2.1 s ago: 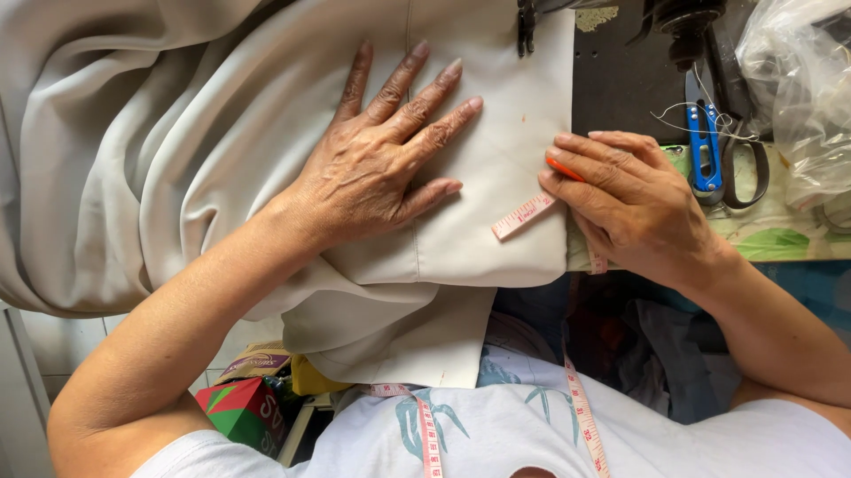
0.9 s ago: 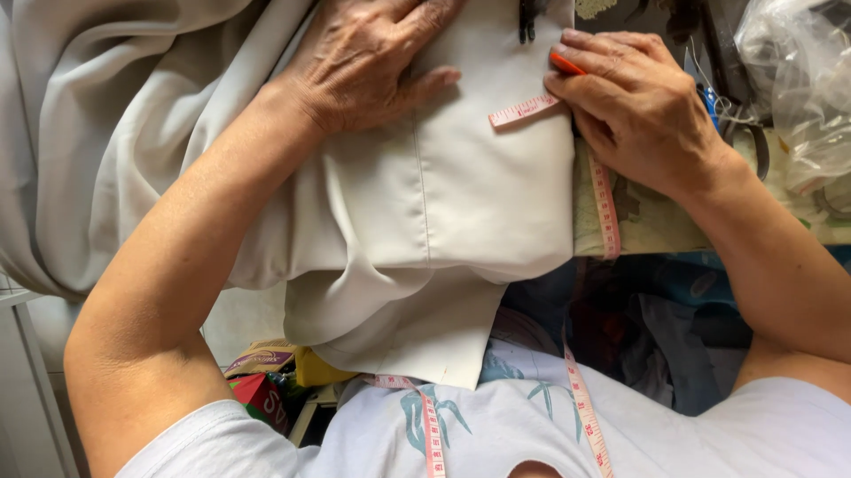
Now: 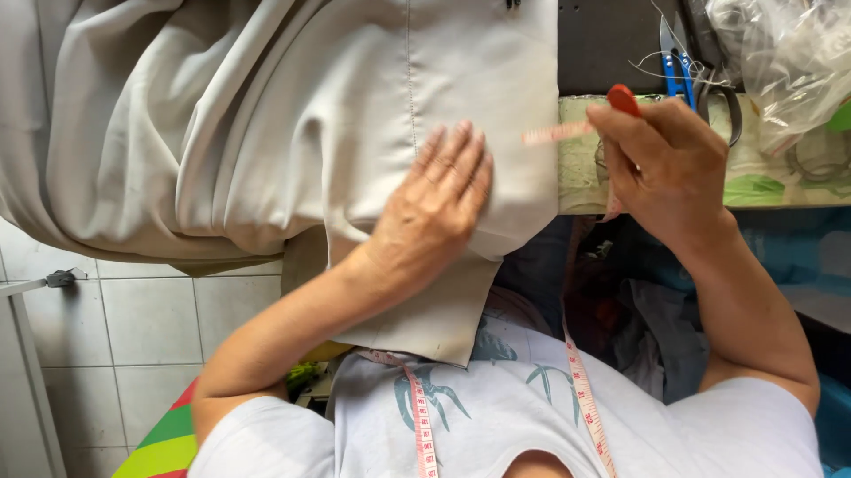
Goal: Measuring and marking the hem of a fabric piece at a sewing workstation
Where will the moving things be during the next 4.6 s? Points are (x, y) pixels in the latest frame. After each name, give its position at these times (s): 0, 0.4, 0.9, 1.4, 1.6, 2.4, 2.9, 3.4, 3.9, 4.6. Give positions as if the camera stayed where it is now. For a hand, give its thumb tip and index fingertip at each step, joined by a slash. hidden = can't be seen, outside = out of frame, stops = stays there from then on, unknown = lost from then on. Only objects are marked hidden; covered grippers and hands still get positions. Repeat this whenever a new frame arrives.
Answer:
light beige fabric: (306, 139) (319, 151) (319, 151) (319, 151) (319, 151) (319, 151) (319, 151) (319, 151) (319, 151) (310, 113)
pink measuring tape: (558, 133) (549, 142) (548, 147) (547, 148) (557, 147) (607, 210) (592, 221) (544, 147) (568, 130) (523, 203)
orange tailor's chalk: (624, 102) (596, 124) (598, 129) (595, 131) (630, 104) (533, 132) (528, 130) (587, 124) (622, 90) (559, 168)
left hand: (461, 188)/(494, 157) (538, 189)/(532, 141) (561, 216)/(550, 154) (572, 216)/(552, 152) (585, 222)/(552, 152) (585, 216)/(547, 157) (582, 214)/(538, 156) (575, 215)/(543, 149) (566, 218)/(547, 161) (443, 166)/(425, 110)
right hand: (611, 123)/(594, 113) (591, 130)/(573, 126) (593, 137)/(577, 129) (590, 137)/(576, 130) (606, 132)/(601, 113) (538, 133)/(531, 125) (531, 127)/(523, 115) (602, 150)/(567, 132) (613, 105)/(600, 110) (559, 187)/(543, 188)

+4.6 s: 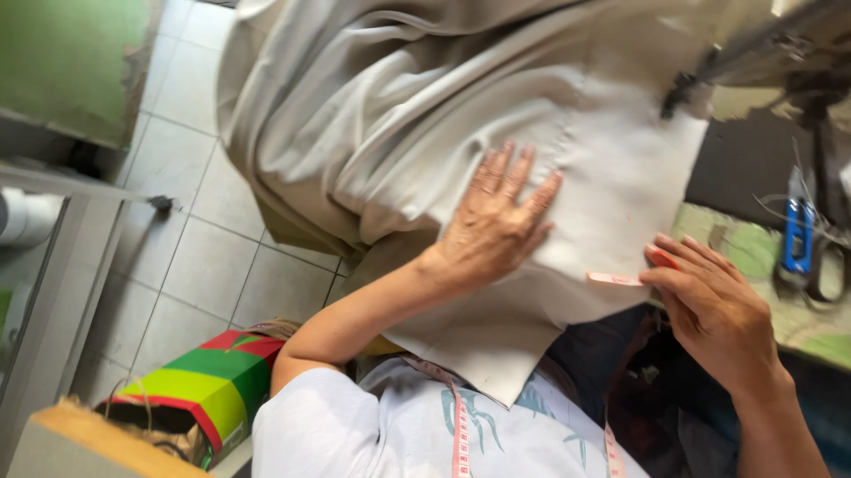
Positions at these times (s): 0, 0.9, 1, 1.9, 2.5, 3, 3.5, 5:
light beige fabric: (459, 146) (450, 141) (451, 140) (463, 198) (468, 183) (456, 183) (490, 185) (463, 123)
pink measuring tape: (617, 279) (616, 276) (619, 270) (634, 218) (646, 182) (646, 167) (633, 169) (642, 172)
orange tailor's chalk: (662, 260) (662, 261) (662, 254) (677, 198) (689, 160) (690, 143) (669, 154) hidden
left hand: (553, 224)/(559, 174) (560, 211)/(584, 165) (561, 207)/(585, 162) (575, 154)/(604, 107) (583, 118)/(616, 66) (581, 104)/(600, 56) (510, 151)/(509, 105) (374, 35)/(400, 19)
right hand: (656, 277)/(642, 272) (654, 278)/(644, 272) (650, 272)/(645, 267) (673, 215)/(663, 211) (686, 175)/(677, 177) (692, 162)/(676, 165) (678, 176)/(657, 177) (553, 147)/(545, 143)

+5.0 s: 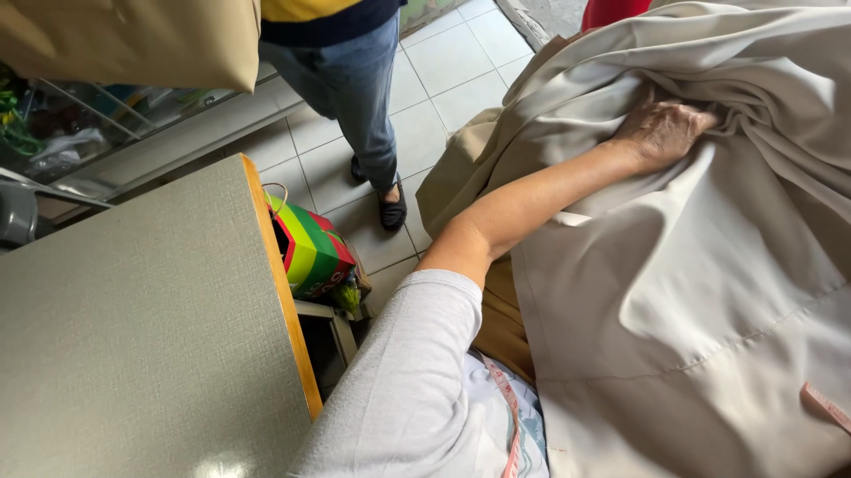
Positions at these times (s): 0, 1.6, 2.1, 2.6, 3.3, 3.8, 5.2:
light beige fabric: (678, 239) (681, 245) (669, 271) (686, 248) (666, 247) (659, 246) (655, 256)
pink measuring tape: (824, 405) hidden (814, 407) (821, 422) outside outside outside
left hand: (689, 128)/(715, 134) (711, 124)/(720, 127) unknown

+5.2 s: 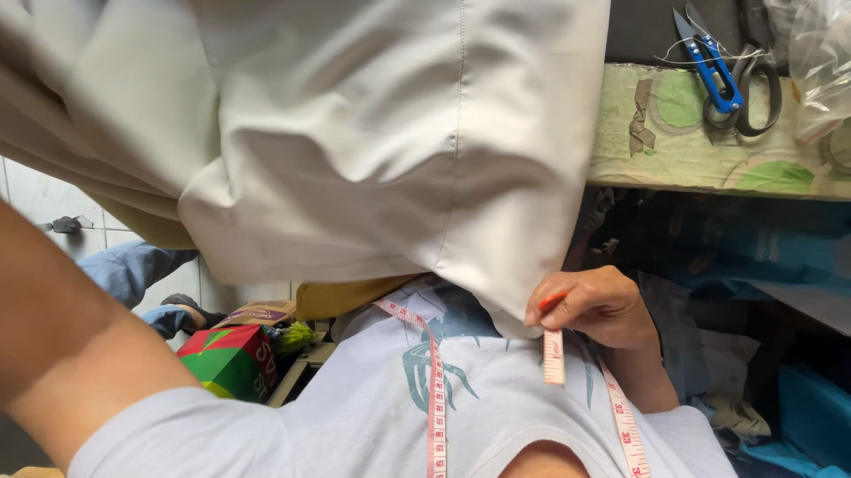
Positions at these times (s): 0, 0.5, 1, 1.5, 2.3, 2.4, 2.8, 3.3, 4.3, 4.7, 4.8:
light beige fabric: (326, 133) (336, 119) (353, 136) (308, 106) (311, 96) (309, 94) (316, 91) (353, 109) stops
pink measuring tape: (553, 356) (491, 266) (511, 285) (502, 270) (592, 349) (499, 259) (597, 258) (562, 103) (586, 114) stops
orange tailor's chalk: (553, 299) (509, 240) (521, 255) (518, 244) (523, 234) (516, 238) (624, 229) (611, 89) (635, 109) stops
right hand: (540, 323)/(537, 325) (511, 250)/(504, 251) (522, 271)/(520, 269) (520, 258)/(517, 259) (518, 250)/(513, 247) (517, 252)/(514, 251) (611, 253)/(613, 248) (603, 95)/(593, 96) (625, 116)/(614, 113) stops

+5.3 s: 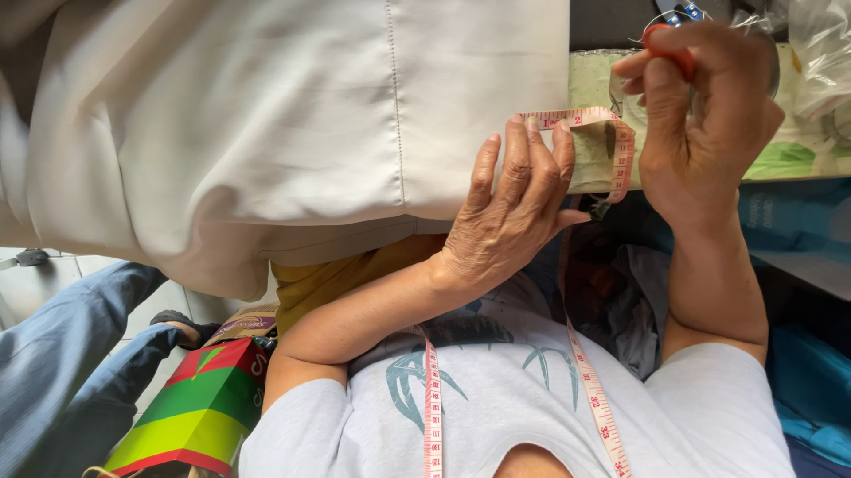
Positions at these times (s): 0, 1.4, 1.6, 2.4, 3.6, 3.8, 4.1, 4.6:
light beige fabric: (293, 133) (293, 133) (293, 133) (293, 133) (247, 114) (245, 99) (244, 94) (234, 81)
pink measuring tape: (558, 118) (537, 107) (558, 116) (606, 151) (526, 178) (527, 186) (526, 184) (524, 145)
orange tailor's chalk: (668, 50) (529, 75) (385, 379) hidden hidden hidden hidden hidden
left hand: (599, 208)/(562, 130) (590, 199)/(566, 134) (583, 194)/(564, 139) (571, 174)/(616, 167) (454, 149)/(438, 20) (445, 152)/(451, 33) (441, 145)/(447, 29) (439, 105)/outside
right hand: (655, 57)/(661, 43) (513, 94)/(509, 71) (439, 244)/(383, 211) unknown

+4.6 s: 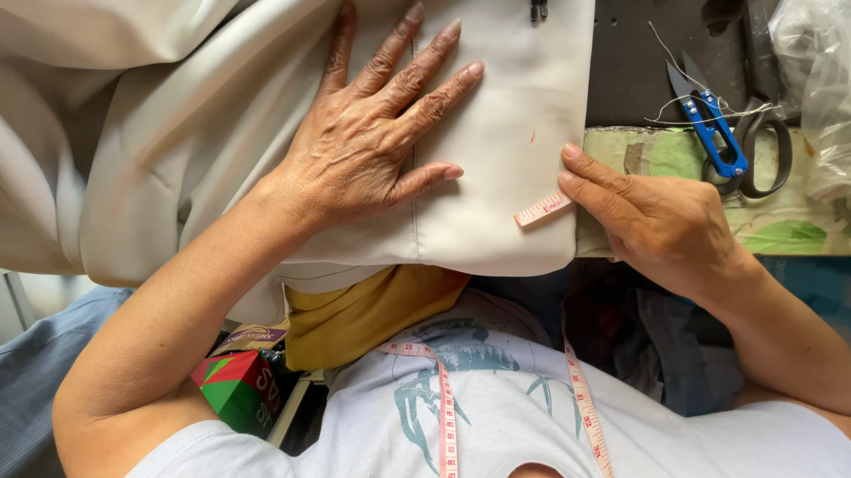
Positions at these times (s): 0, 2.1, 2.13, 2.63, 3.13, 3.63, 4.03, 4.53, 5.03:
light beige fabric: (279, 139) (343, 171) (343, 171) (311, 180) (306, 171) (265, 208) (265, 196) (265, 188) (288, 180)
pink measuring tape: (544, 208) (628, 284) (611, 302) (509, 308) (522, 311) (529, 315) (514, 303) (509, 300) (674, 256)
orange tailor's chalk: hidden hidden hidden hidden (559, 310) (568, 316) (561, 314) (556, 310) (725, 204)
left hand: (466, 173)/(477, 69) (287, 130)/(243, 67) (280, 135)/(210, 60) (216, 89)/(211, 59) (196, 62)/(155, 49) (450, 268)/(465, 155) (502, 207)/(465, 84) (612, 212)/(590, 72) (628, 281)/(604, 157)
right hand: (621, 185)/(564, 177) (649, 267)/(635, 266) (633, 289)/(621, 284) (517, 307)/(519, 302) (512, 309)/(515, 304) (522, 312)/(526, 307) (512, 312)/(515, 305) (511, 309)/(513, 305) (659, 156)/(666, 162)

